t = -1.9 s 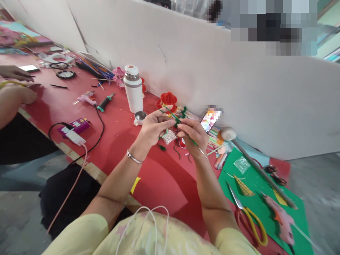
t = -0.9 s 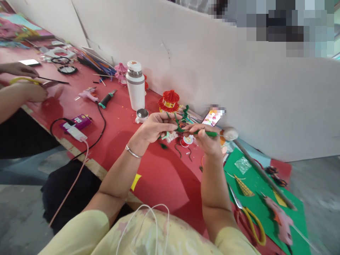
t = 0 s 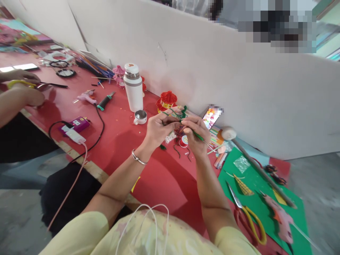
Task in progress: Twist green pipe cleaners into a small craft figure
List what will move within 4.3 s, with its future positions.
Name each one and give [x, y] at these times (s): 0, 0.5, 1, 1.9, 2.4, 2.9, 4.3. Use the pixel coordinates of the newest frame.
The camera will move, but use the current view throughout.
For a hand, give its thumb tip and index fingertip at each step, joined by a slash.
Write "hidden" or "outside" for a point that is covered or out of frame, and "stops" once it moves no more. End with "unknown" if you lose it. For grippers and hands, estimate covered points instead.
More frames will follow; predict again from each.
green pipe cleaner craft on a thin stick: [186, 125] [187, 127] [186, 127] [184, 130] [184, 134] [184, 137] [185, 126]
left hand: [185, 124]/[179, 113] [181, 127]/[180, 115] [177, 127]/[179, 117] [177, 126]/[177, 117] [173, 131]/[177, 124] [171, 137]/[178, 131] [181, 125]/[178, 121]
right hand: [183, 130]/[182, 122] [187, 130]/[183, 125] [189, 132]/[183, 130] [185, 137]/[179, 134] [186, 142]/[180, 141] [196, 136]/[184, 140] [182, 126]/[182, 125]

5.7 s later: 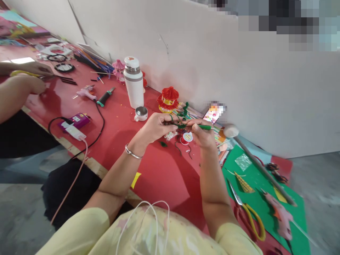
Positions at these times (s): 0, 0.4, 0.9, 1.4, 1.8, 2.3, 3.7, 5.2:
left hand: [179, 129]/[180, 127] [177, 129]/[176, 131] [172, 125]/[173, 127] [179, 115]/[177, 112] [179, 115]/[178, 111] [176, 123]/[175, 123] [181, 120]/[178, 118] [172, 128]/[174, 125]
right hand: [192, 126]/[188, 124] [193, 128]/[189, 129] [185, 130]/[183, 129] [178, 127]/[175, 122] [177, 128]/[174, 124] [183, 131]/[180, 130] [180, 126]/[179, 121] [185, 136]/[180, 133]

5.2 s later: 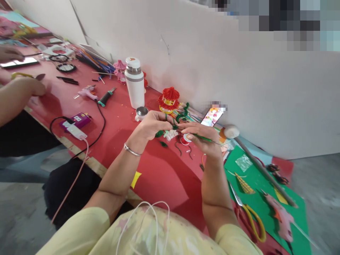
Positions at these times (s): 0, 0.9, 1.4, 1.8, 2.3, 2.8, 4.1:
green pipe cleaner craft on a thin stick: [185, 132] [188, 128] [186, 128] [187, 129] [187, 123] [189, 124] [187, 130]
left hand: [173, 128]/[174, 125] [179, 123]/[180, 119] [178, 124]/[177, 119] [177, 125]/[178, 122] [183, 119]/[181, 115] [184, 118]/[181, 115] [177, 126]/[177, 123]
right hand: [185, 136]/[181, 133] [188, 133]/[184, 131] [186, 134]/[182, 131] [191, 133]/[186, 133] [185, 127]/[181, 121] [185, 128]/[184, 121] [189, 136]/[185, 131]

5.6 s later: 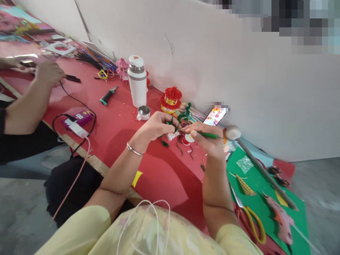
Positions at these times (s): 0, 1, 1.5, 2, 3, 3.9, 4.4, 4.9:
green pipe cleaner craft on a thin stick: [188, 132] [189, 123] [190, 129] [190, 131] [188, 127] stops
left hand: [173, 130]/[177, 128] [185, 118]/[184, 119] [183, 129]/[183, 127] [177, 129]/[177, 132] [173, 125]/[177, 129] [177, 125]/[178, 129] [175, 125]/[178, 128] [176, 125]/[177, 131]
right hand: [190, 132]/[186, 132] [186, 126]/[185, 122] [196, 128]/[192, 127] [194, 130]/[191, 131] [190, 128]/[187, 128] [192, 127]/[189, 129] [193, 125]/[189, 127] [191, 129]/[188, 130]

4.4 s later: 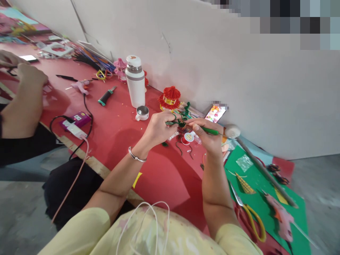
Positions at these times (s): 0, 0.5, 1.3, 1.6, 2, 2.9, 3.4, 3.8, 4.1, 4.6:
left hand: [174, 125]/[177, 127] [175, 124]/[175, 131] [175, 124]/[177, 126] [175, 124]/[179, 127] [175, 123]/[179, 126] [176, 119]/[181, 116] stops

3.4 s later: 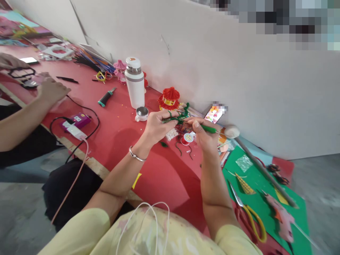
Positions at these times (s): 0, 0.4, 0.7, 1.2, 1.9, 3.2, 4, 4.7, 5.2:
left hand: [177, 122]/[180, 116] [177, 121]/[179, 116] [175, 122]/[178, 119] [176, 121]/[178, 117] [179, 121]/[181, 113] [176, 126]/[181, 123] [179, 123]/[178, 120] [181, 123]/[180, 119] [181, 112]/[172, 125]
right hand: [192, 122]/[188, 123] [192, 123]/[187, 123] [190, 124]/[185, 126] [193, 125]/[187, 124] [192, 123]/[186, 121] [194, 126]/[189, 128] [184, 129]/[181, 127] [189, 126]/[183, 123] [195, 123]/[187, 123]

